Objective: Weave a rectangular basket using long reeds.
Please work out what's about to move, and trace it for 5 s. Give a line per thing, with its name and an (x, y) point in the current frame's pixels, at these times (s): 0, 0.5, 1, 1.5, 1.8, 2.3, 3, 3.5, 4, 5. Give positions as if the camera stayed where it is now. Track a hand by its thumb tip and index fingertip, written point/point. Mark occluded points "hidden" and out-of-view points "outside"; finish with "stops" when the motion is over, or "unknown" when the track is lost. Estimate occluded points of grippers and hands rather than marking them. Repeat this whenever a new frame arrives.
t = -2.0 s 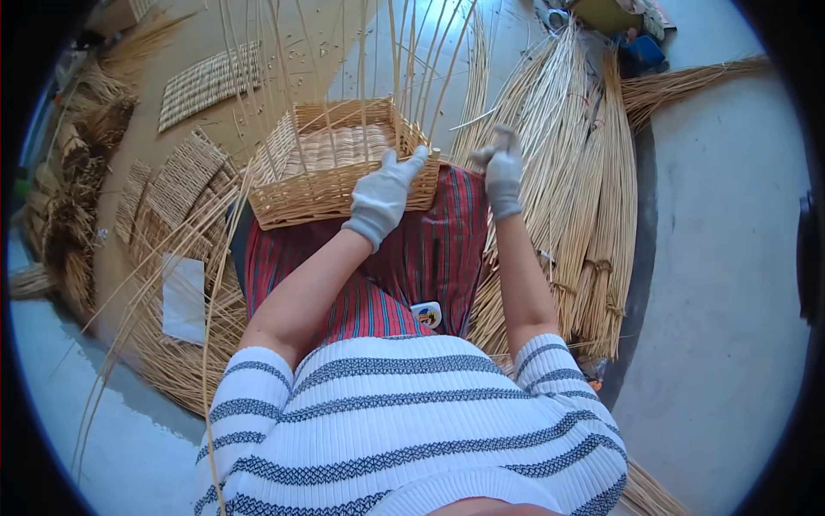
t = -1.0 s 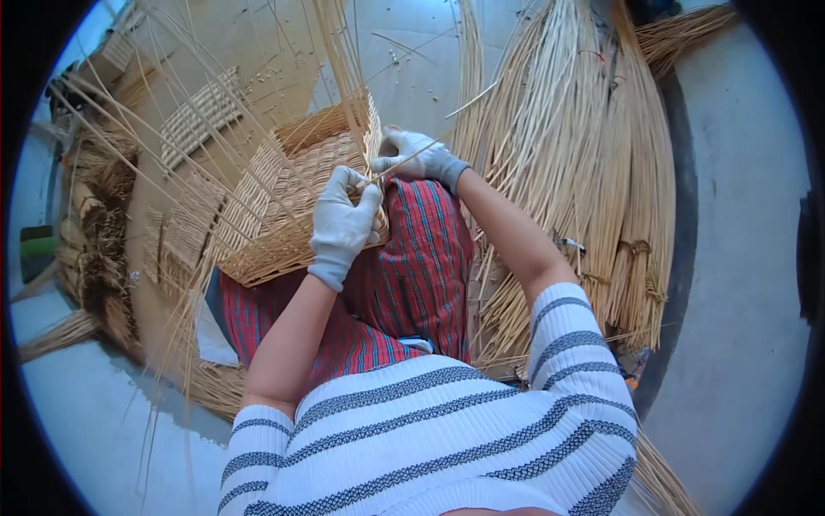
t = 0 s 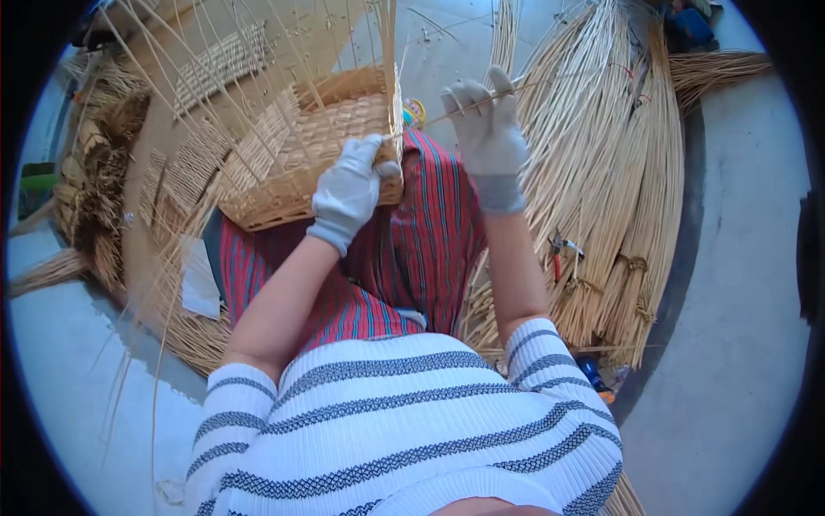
rectangular woven reed basket: (316, 148) (303, 149) (319, 144) (306, 158) (296, 159) (322, 149) (309, 146) (308, 147) (314, 143) (343, 145)
left hand: (378, 168)/(378, 141) (342, 162)/(351, 152) (441, 157)/(440, 104) (232, 216)/(234, 212) (236, 210)/(224, 174) (268, 177)/(256, 167) (322, 208)/(310, 156) (367, 188)/(360, 133) (292, 210)/(276, 189) (259, 216)/(240, 183)
right hand: (512, 108)/(491, 83) (388, 133)/(418, 84) (415, 117)/(430, 112) (259, 254)/(239, 239) (232, 282)/(230, 271) (248, 124)/(242, 96) (308, 123)/(288, 90) (365, 90)/(353, 48) (272, 196)/(273, 153) (208, 150)/(218, 124)

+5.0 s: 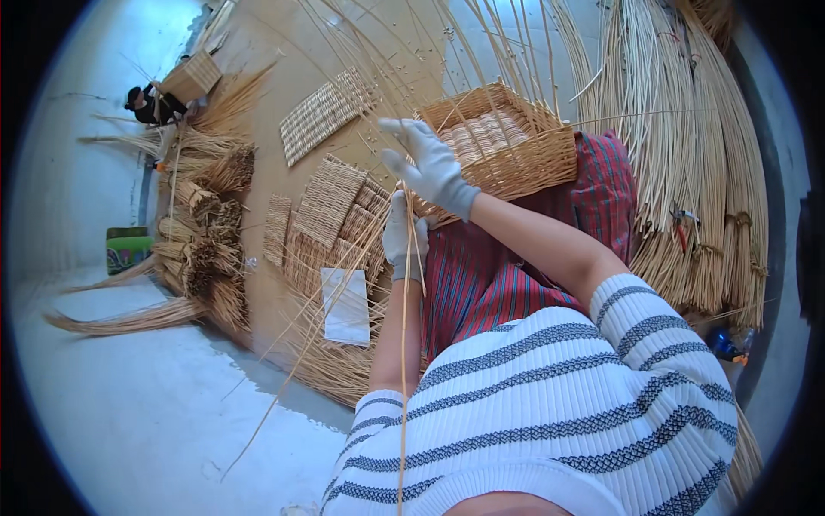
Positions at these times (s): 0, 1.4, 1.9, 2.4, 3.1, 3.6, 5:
rectangular woven reed basket: (496, 148) (479, 150) (477, 153) (469, 155) (467, 153) (484, 149) (476, 150)
left hand: (427, 223)/(404, 195) (533, 165)/(536, 131) (470, 193)/(463, 185) (421, 220)/(433, 208) (413, 206)/(415, 176) (423, 180)/(417, 180) (514, 175)/(510, 147)
right hand: (390, 151)/(393, 130) (583, 119)/(590, 108) (569, 117)/(566, 98) (411, 253)/(382, 234) (446, 248)/(434, 244) (395, 124)/(381, 100) (613, 136)/(612, 121)

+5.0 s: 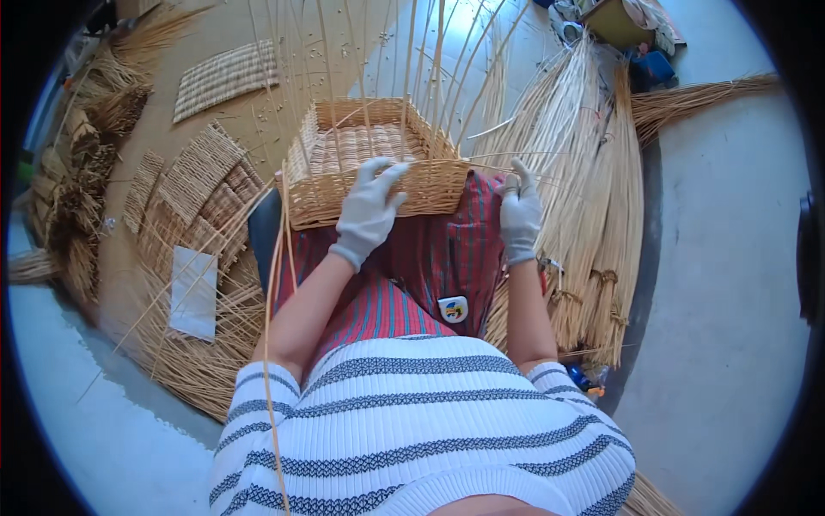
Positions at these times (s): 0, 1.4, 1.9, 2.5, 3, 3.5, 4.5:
rectangular woven reed basket: (371, 160) (353, 159) (368, 162) (365, 161) (353, 160) stops
left hand: (400, 194)/(407, 166) (389, 204)/(390, 157) (442, 181)/(453, 156) (280, 196)/(277, 193) (307, 184)/(300, 173) (301, 175)/(283, 163) (404, 194)/(410, 153)
right hand: (508, 182)/(512, 169) (411, 137)/(413, 105) (491, 144)/(513, 121) (304, 239)/(293, 227) (356, 185)/(350, 172) (393, 169)/(391, 158) (438, 92)/(438, 67)

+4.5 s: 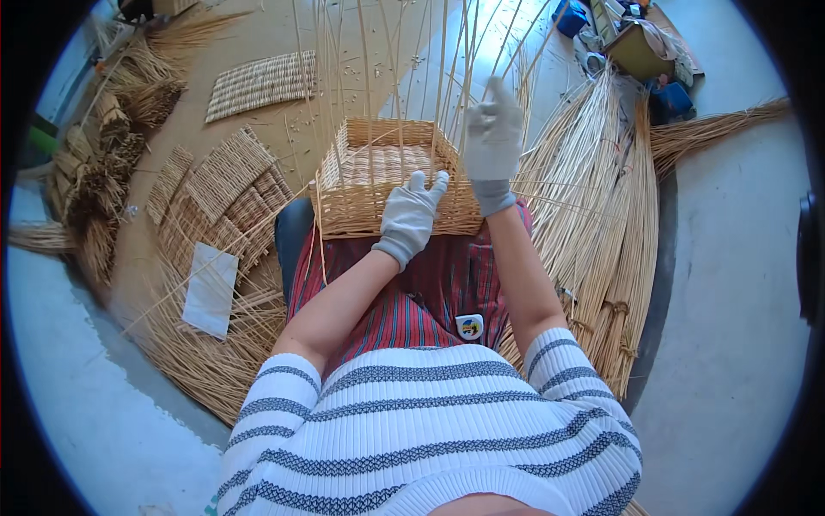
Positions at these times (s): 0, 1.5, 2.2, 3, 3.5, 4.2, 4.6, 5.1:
left hand: (429, 214)/(438, 175) (363, 223)/(359, 179) (412, 214)/(423, 172) (313, 201)/(309, 199) (330, 190)/(326, 183) (381, 206)/(387, 175) (433, 200)/(446, 170) (328, 207)/(320, 191)
right hand: (469, 119)/(471, 95) (401, 158)/(396, 146) (468, 152)/(476, 125) (312, 253)/(298, 237) (352, 148)/(353, 123) (425, 140)/(434, 105) (468, 142)/(468, 115) (351, 216)/(343, 203)

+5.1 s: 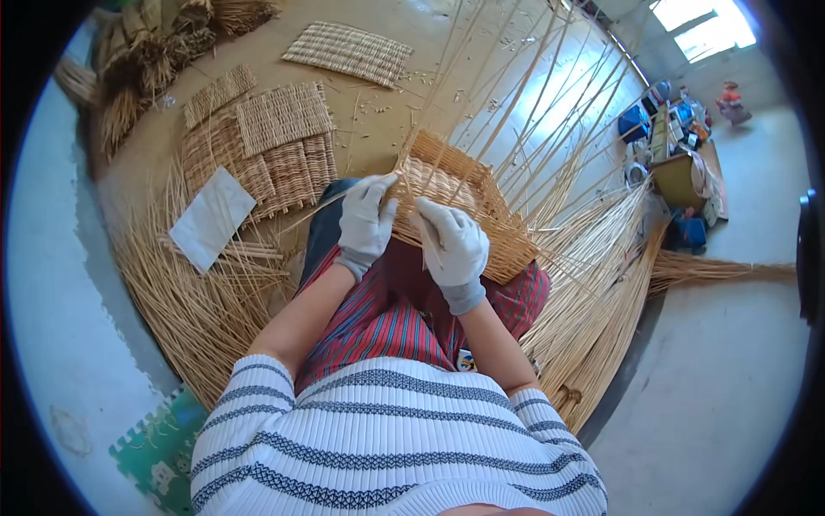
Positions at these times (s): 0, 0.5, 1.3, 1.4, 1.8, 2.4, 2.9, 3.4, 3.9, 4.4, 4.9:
rectangular woven reed basket: (462, 204) (457, 202) (447, 210) (443, 207) (454, 199) (445, 200) (447, 204) (441, 213) (447, 205) (460, 205) (446, 206)
left hand: (395, 201)/(396, 184) (403, 197)/(395, 172) (405, 167)/(407, 162) (407, 172)/(411, 169) (422, 210)/(426, 183) (415, 207)/(419, 181) (413, 195)/(406, 172) (412, 176)/(408, 178) (452, 225)/(467, 199) (414, 191)/(409, 171) (436, 189)/(406, 180)
right hand: (425, 222)/(426, 208) (424, 220)/(430, 205) (423, 156)/(419, 145) (430, 195)/(425, 184) (483, 207)/(478, 210) (444, 223)/(454, 198) (405, 218)/(399, 207) (450, 136)/(467, 106) (499, 181)/(502, 165) (429, 221)/(439, 193) (488, 187)/(490, 183)

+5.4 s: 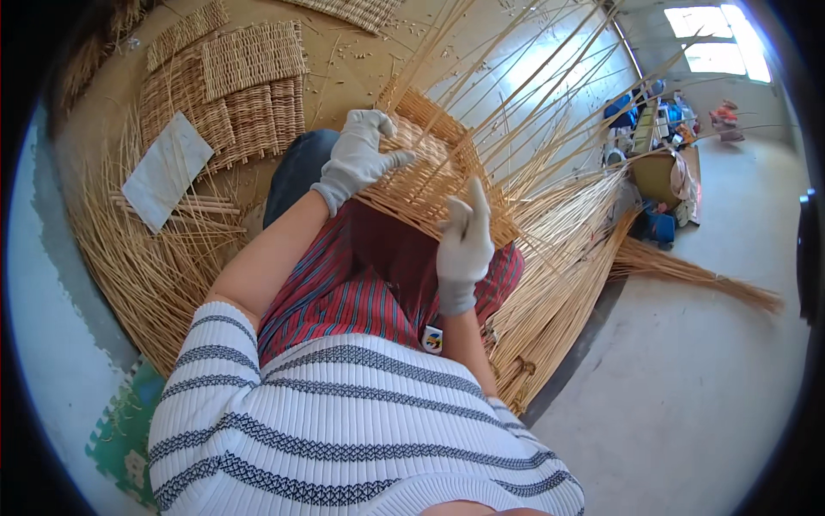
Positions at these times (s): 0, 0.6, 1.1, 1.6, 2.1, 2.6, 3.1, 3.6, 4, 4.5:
rectangular woven reed basket: (428, 174) (438, 172) (438, 173) (428, 173) (436, 178) (437, 181) (443, 194) stops
small white and blue tape measure: (432, 339) (432, 339) (432, 339) (432, 339) (432, 339) (426, 328) (419, 316) (390, 279) (364, 246) (368, 255)
red-handled pruning shears: hidden hidden hidden hidden hidden (487, 339) (487, 339) (487, 339) (477, 326) (471, 326)
left hand: (408, 156)/(387, 132) (385, 156)/(389, 125) (384, 157)/(389, 131) (389, 139)/(385, 128) (386, 128)/(397, 122) (386, 123)/(410, 107) (443, 349)/(447, 301) (404, 278)/(397, 280) (377, 203)/(377, 213) (386, 205)/(387, 226)
right hand: (452, 205)/(473, 176) (367, 175)/(349, 152) (364, 191)/(353, 175) (440, 147)/(438, 147) (432, 299)/(426, 275) (428, 364)/(420, 339) (406, 333)/(430, 307) (481, 315)/(487, 305) (471, 325)/(480, 323) (463, 331)/(464, 332)

